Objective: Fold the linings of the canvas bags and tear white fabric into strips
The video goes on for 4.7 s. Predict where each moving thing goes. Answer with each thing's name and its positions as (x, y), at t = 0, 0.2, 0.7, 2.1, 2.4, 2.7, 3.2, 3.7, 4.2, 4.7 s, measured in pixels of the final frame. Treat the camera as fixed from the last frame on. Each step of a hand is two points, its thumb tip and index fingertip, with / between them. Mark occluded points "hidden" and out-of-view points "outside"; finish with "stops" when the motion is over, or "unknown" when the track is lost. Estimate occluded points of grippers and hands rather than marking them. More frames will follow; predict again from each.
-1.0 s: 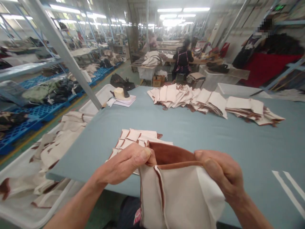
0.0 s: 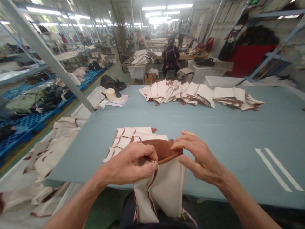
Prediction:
cream canvas bag with brown lining: (160, 180) (160, 187) (157, 187) (170, 178) (173, 174) (173, 169) (171, 169) (168, 165) (165, 160) (158, 159)
left hand: (152, 166)/(152, 171) (158, 168)/(153, 176) (159, 174)/(153, 179) (161, 154)/(160, 157) (162, 156)/(166, 161) (167, 158)/(171, 152) (161, 154)/(167, 152) (167, 152)/(163, 159) (170, 156)/(161, 165) (167, 147)/(159, 157)
right hand: (175, 157)/(172, 154) (161, 173)/(162, 169) (161, 169)/(160, 177) (172, 158)/(175, 162) (172, 158)/(174, 161) (171, 155)/(173, 157) (172, 153)/(174, 157) (177, 154)/(176, 159) (171, 150)/(169, 159) (167, 144)/(173, 157)

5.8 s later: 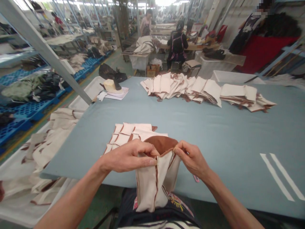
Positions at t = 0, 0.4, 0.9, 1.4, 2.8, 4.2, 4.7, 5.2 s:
cream canvas bag with brown lining: (156, 173) (154, 173) (151, 170) (152, 171) (146, 168) (153, 165) (166, 172) (160, 171)
left hand: (157, 163)/(157, 166) (154, 164)/(154, 170) (153, 160)/(156, 166) (150, 161)/(154, 166) (143, 154)/(142, 160) (150, 146)/(153, 149) (162, 158)/(168, 161) (154, 160)/(163, 156)
right hand: (173, 147)/(177, 156) (169, 152)/(168, 154) (159, 161)/(160, 161) (158, 162)/(161, 163) (154, 150)/(152, 152) (159, 149)/(162, 152) (178, 162)/(178, 162) (170, 162)/(174, 167)

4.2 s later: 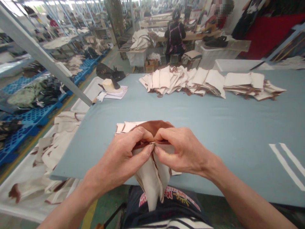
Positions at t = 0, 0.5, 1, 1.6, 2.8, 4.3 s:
cream canvas bag with brown lining: (153, 165) (167, 172) (161, 171) (157, 170) (156, 179) (155, 172)
left hand: (150, 145)/(152, 148) (161, 158)/(169, 160) (154, 160)/(163, 155) (156, 162)/(154, 172) (146, 138)/(144, 157) (156, 155)/(154, 158)
right hand: (159, 147)/(163, 151) (180, 161)/(180, 161) (172, 162)/(176, 167) (167, 164)/(169, 173) (178, 152)/(182, 161) (156, 158)/(164, 153)

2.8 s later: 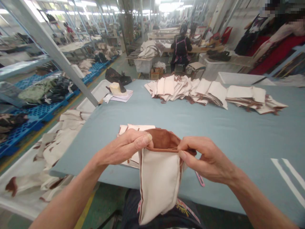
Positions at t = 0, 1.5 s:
left hand: (154, 137)/(149, 155) (160, 154)/(158, 157)
right hand: (180, 153)/(184, 162) (160, 158)/(167, 154)

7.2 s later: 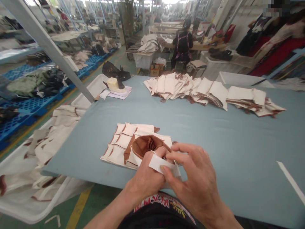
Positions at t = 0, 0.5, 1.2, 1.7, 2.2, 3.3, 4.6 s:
cream canvas bag with brown lining: (147, 153) (147, 150) (149, 157) (153, 169) (154, 167) (154, 166) (156, 167)
white fabric strip: (164, 165) (165, 166) (167, 180) (177, 179) (174, 179) (172, 176) (171, 176)
left hand: (172, 164)/(172, 165) (170, 165)/(172, 165) (176, 172)/(177, 177) (166, 160)/(160, 172) (167, 157)/(162, 169) (164, 157)/(158, 170) (165, 161)/(155, 172)
right hand: (168, 162)/(166, 159) (160, 159)/(161, 153) (164, 165)/(165, 172) (173, 164)/(171, 169) (171, 164)/(168, 167) (164, 161)/(171, 166) (167, 165)/(170, 172)

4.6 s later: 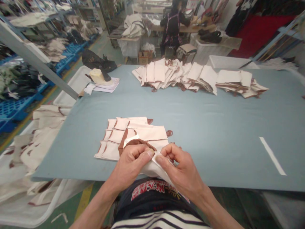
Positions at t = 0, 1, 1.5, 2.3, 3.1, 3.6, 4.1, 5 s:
cream canvas bag with brown lining: (147, 160) (144, 159) (144, 159) (144, 157) (141, 159) (138, 161) (139, 158) (151, 159)
white fabric strip: (162, 167) (161, 166) (162, 165) (163, 171) (162, 174) (162, 180) (158, 176) (167, 191)
left hand: (155, 152)/(146, 165) (154, 151)/(147, 165) (153, 149)/(145, 164) (154, 158)/(154, 165) (154, 159)/(157, 164) (152, 164)/(154, 170) (150, 159)/(150, 164) (154, 165)/(156, 165)
right hand: (158, 156)/(162, 162) (156, 156)/(162, 162) (157, 154)/(164, 162) (156, 154)/(161, 161) (158, 155)/(162, 164) (155, 160)/(159, 169) (154, 152)/(155, 164) (155, 167)/(163, 171)

